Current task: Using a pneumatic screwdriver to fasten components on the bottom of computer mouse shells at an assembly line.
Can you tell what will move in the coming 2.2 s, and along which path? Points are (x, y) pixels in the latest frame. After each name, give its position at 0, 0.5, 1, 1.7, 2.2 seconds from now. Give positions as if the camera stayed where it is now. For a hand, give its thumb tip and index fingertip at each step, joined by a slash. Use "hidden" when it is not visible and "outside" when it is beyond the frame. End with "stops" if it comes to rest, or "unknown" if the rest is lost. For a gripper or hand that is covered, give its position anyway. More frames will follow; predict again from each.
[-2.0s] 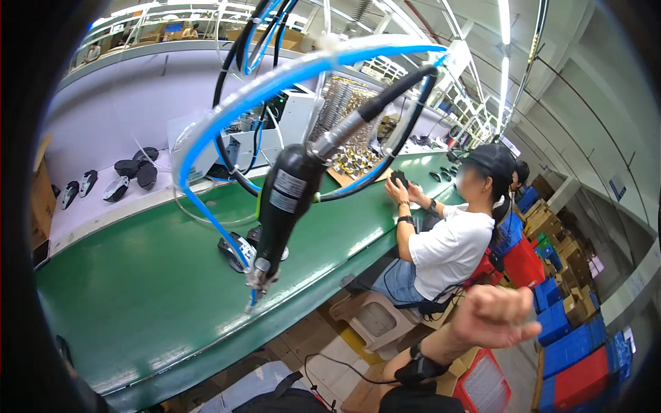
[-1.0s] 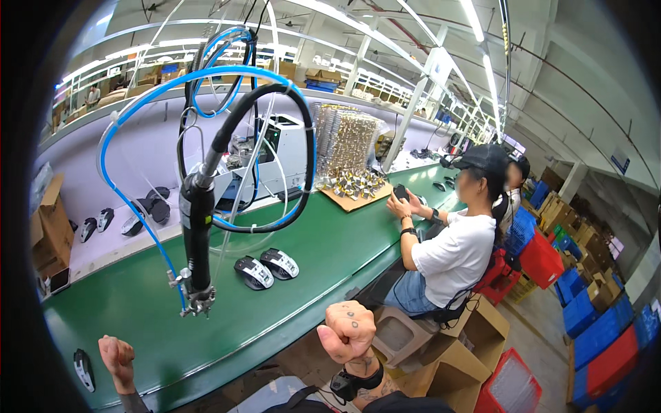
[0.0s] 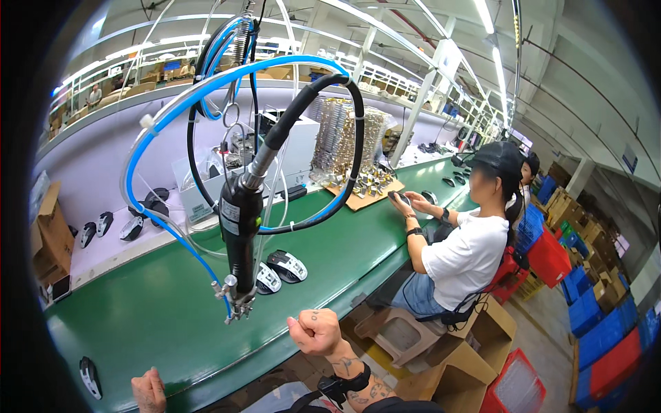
left hand: (151, 370)/(158, 389) (211, 381)/(207, 395) outside outside outside
right hand: (291, 318)/(314, 333) (289, 319)/(309, 328) outside (283, 395)/(286, 386) (285, 397)/(293, 391)

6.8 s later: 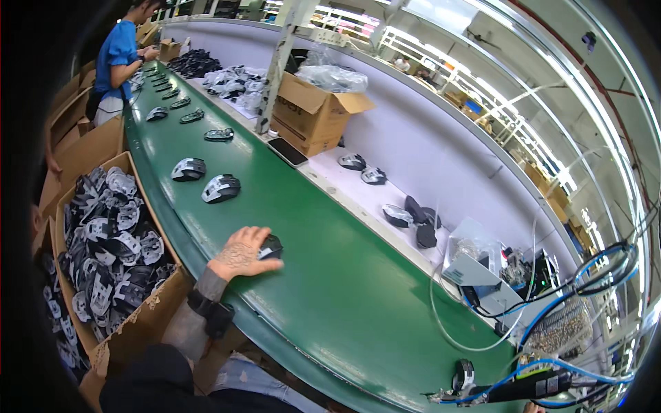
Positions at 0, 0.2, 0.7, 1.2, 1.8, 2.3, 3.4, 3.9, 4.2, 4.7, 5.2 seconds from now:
black and silver mouse shell: (266, 249) (280, 251) (314, 252) (312, 248) (307, 249) (310, 250) (315, 256) (314, 255) (315, 258) (319, 261) (320, 263)
left hand: (275, 264)/(263, 233) (283, 268)/(288, 240) (321, 266)/(326, 244) (313, 256)/(326, 236) (306, 256)/(321, 237) (308, 259)/(324, 239) (310, 266)/(327, 245) (307, 265)/(324, 244) (308, 269)/(326, 248) (312, 272)/(332, 251) (313, 272)/(333, 253)
right hand: (345, 412)/(331, 412) (345, 411)/(332, 410) outside (319, 407)/(315, 402) (321, 405)/(319, 400) (321, 403)/(318, 402) (330, 406)/(328, 403) (324, 403)/(323, 403) (328, 406)/(327, 407) (322, 407)/(324, 406) (317, 404)/(319, 404)

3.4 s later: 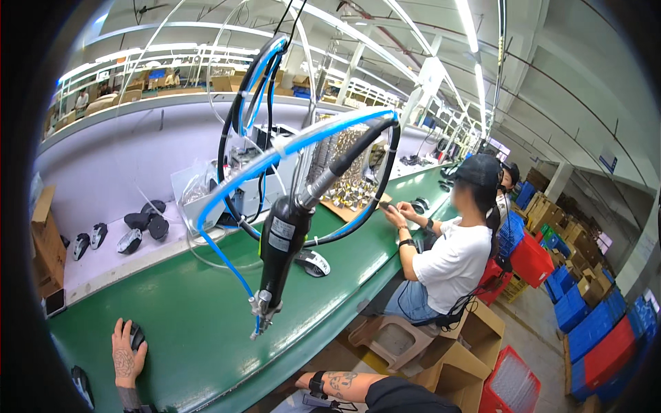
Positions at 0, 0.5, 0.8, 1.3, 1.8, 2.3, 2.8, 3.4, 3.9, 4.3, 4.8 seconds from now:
black and silver mouse shell: (135, 338) (134, 338) (137, 340) (139, 338) (140, 339) (140, 336) (132, 335) (132, 336) (122, 341) (122, 341) (131, 337)
left hand: (141, 349)/(127, 323) (140, 351)/(126, 325) (142, 352)/(129, 325) (145, 350)/(132, 323) (145, 351)/(133, 323) (147, 350)/(134, 323) (140, 346)/(129, 325) (138, 344)/(128, 322) (169, 406)/(150, 318) (186, 398)/(153, 327) (152, 332)/(134, 316)
right hand: (293, 385)/(291, 385) (292, 387)/(293, 387) (296, 385)/(299, 385) (294, 391)/(295, 389) (289, 395)/(291, 392) (278, 391)/(279, 386) (278, 386)/(277, 384) outside (313, 412)/(240, 356) (280, 401)/(219, 330) (275, 277)/(276, 276)

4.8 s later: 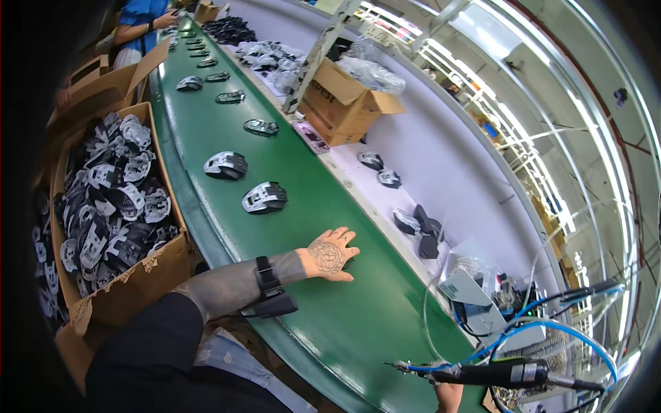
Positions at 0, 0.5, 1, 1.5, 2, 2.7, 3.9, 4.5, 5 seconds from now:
black and silver mouse shell: (346, 258) (342, 258) (342, 251) (347, 256) (350, 259) (353, 261) (346, 256) (353, 245) (353, 245)
left hand: (349, 274)/(355, 251) (339, 274)/(354, 258) (344, 260)/(345, 251) (345, 256)/(346, 252) (344, 259)/(340, 253) (332, 261)/(352, 257) (336, 253)/(352, 251) (314, 148)/(304, 131) (315, 131)/(306, 123)
right hand: (436, 372)/(438, 372) (406, 343)/(410, 347) (402, 344)/(407, 348) (403, 345)/(408, 348) (403, 345)/(409, 350) (404, 345)/(410, 350) (411, 346)/(416, 351) (414, 347)/(417, 353) (420, 348)/(420, 356)

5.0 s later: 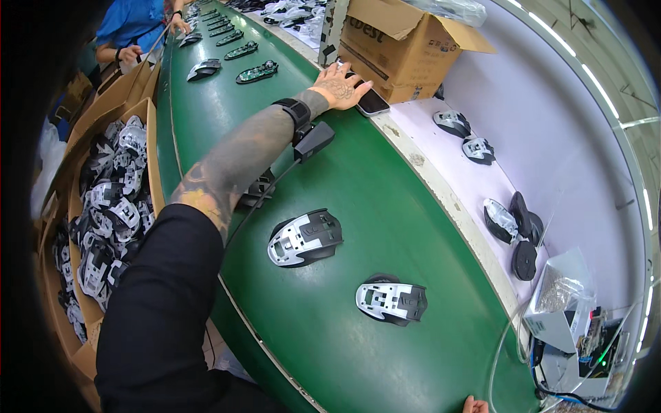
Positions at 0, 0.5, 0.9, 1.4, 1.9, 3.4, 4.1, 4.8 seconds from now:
left hand: (369, 88)/(358, 78) (388, 328)/(423, 289) (423, 198)/(430, 175) (346, 100)/(360, 90) (417, 323)/(434, 297) (407, 343)/(417, 332) (398, 346)/(412, 338) (395, 354)/(405, 345)
right hand: (472, 398)/(470, 406) (474, 398)/(471, 407) (474, 398)/(472, 407) (475, 399)/(472, 409) (477, 399)/(474, 410) (485, 393)/(482, 400) stops

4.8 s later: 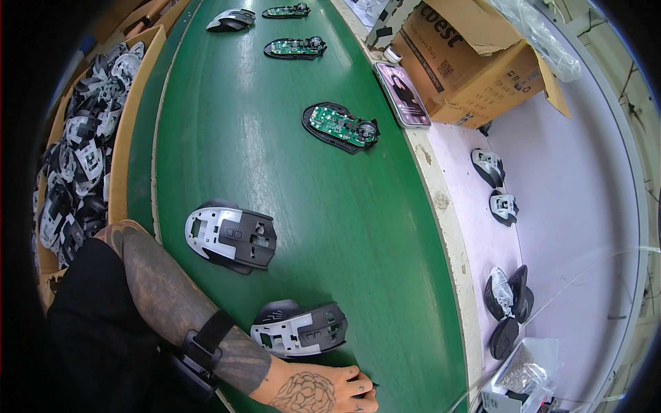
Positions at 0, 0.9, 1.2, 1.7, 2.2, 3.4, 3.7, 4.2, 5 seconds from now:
black and silver mouse shell: (362, 388) (442, 239) (360, 137) (362, 149) (343, 162) (317, 189) (317, 189) (317, 189) hidden
black and silver mouse shell: (299, 329) (299, 329) (299, 329) (299, 329) (299, 329) (311, 387) (306, 82) (306, 67) (273, 77)
left hand: (346, 412)/(358, 405) (408, 252)/(463, 216) (339, 148)/(384, 121) (341, 164)/(386, 137) (351, 185)/(373, 149) (342, 374)/(361, 338) (333, 106)/(347, 71) (324, 87)/(333, 63) (347, 264)/(362, 208)

